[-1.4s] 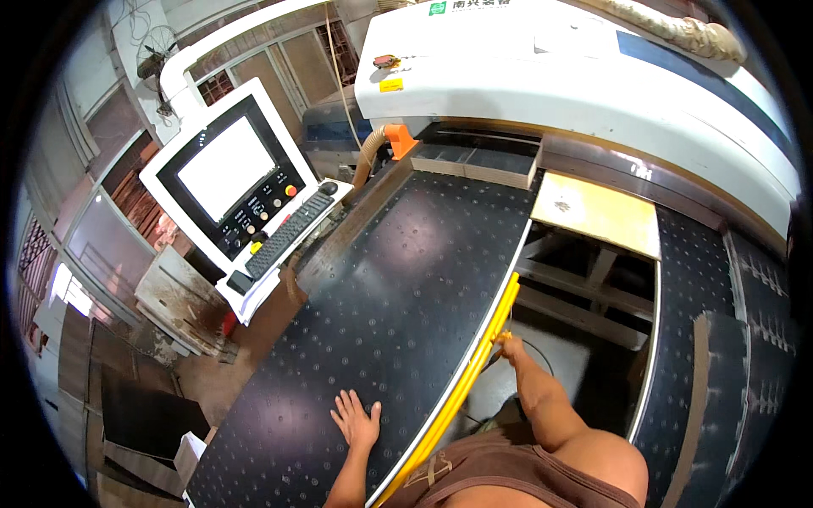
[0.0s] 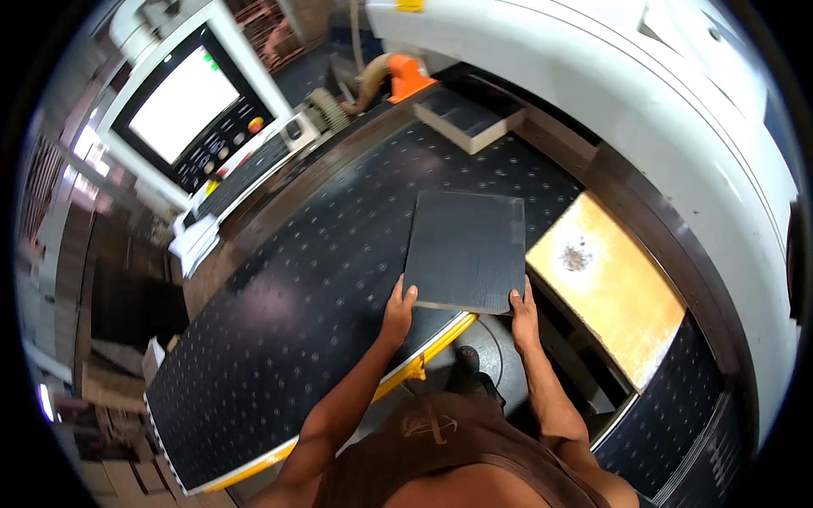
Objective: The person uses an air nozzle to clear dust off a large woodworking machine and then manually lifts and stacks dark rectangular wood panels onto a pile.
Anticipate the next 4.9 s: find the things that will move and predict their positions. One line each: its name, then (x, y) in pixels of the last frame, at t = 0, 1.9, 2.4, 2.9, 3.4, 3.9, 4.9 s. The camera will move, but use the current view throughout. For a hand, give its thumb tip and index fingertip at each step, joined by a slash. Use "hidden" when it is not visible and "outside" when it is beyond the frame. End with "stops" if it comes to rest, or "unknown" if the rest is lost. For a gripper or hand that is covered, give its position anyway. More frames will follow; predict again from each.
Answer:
dark rectangular wood panel: (466, 250) (279, 380) (279, 380) (279, 380) (279, 380) (265, 390) (242, 406)
dark rectangular wood panel: (467, 112) (443, 171) (456, 307) (366, 334) (279, 363) (293, 365) (229, 402)
left hand: (413, 287)/(405, 275) (400, 185)/(394, 185) (412, 373)/(398, 368) (337, 427)/(339, 413) (255, 428)/(275, 425) (251, 413)/(277, 401) (218, 441)/(236, 426)
right hand: (514, 290)/(522, 276) (492, 177)/(496, 176) (510, 320)/(502, 317) (425, 336)/(421, 330) (297, 344)/(315, 334) (333, 358)/(339, 357) (271, 383)/(282, 377)

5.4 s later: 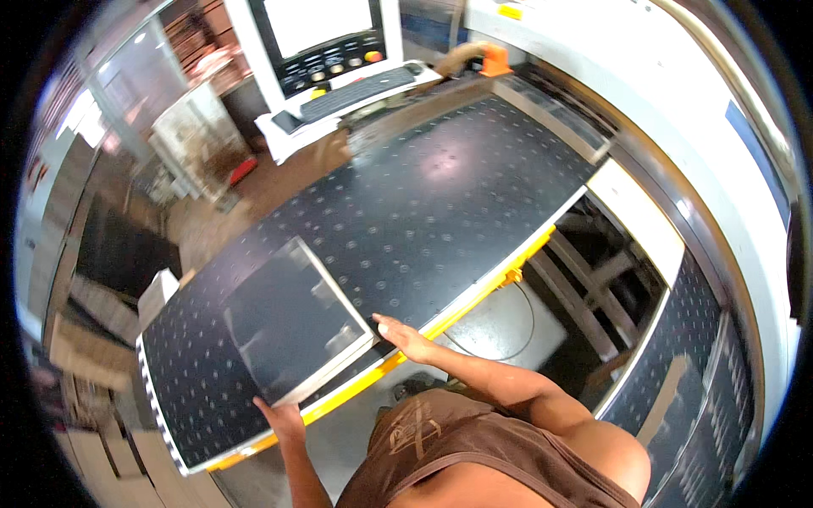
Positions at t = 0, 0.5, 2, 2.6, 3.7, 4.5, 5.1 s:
yellow air nozzle with hose: (511, 277) (484, 285) (567, 290) (580, 177) hidden hidden (491, 294)
dark rectangular wood panel: (305, 330) (290, 339) stops
dark rectangular wood panel: (297, 320) (278, 330) stops
dark rectangular wood panel: hidden (583, 127) (583, 127) (583, 127) (553, 182) (333, 294) (275, 318)
left hand: (255, 396)/(270, 379) (281, 418)/(277, 415) unknown
right hand: (383, 329)/(379, 313) (494, 289)/(496, 286) (560, 289)/(560, 292) (586, 176)/(592, 177) (582, 209)/(573, 215) (407, 247)/(391, 253) (367, 284)/(372, 261)

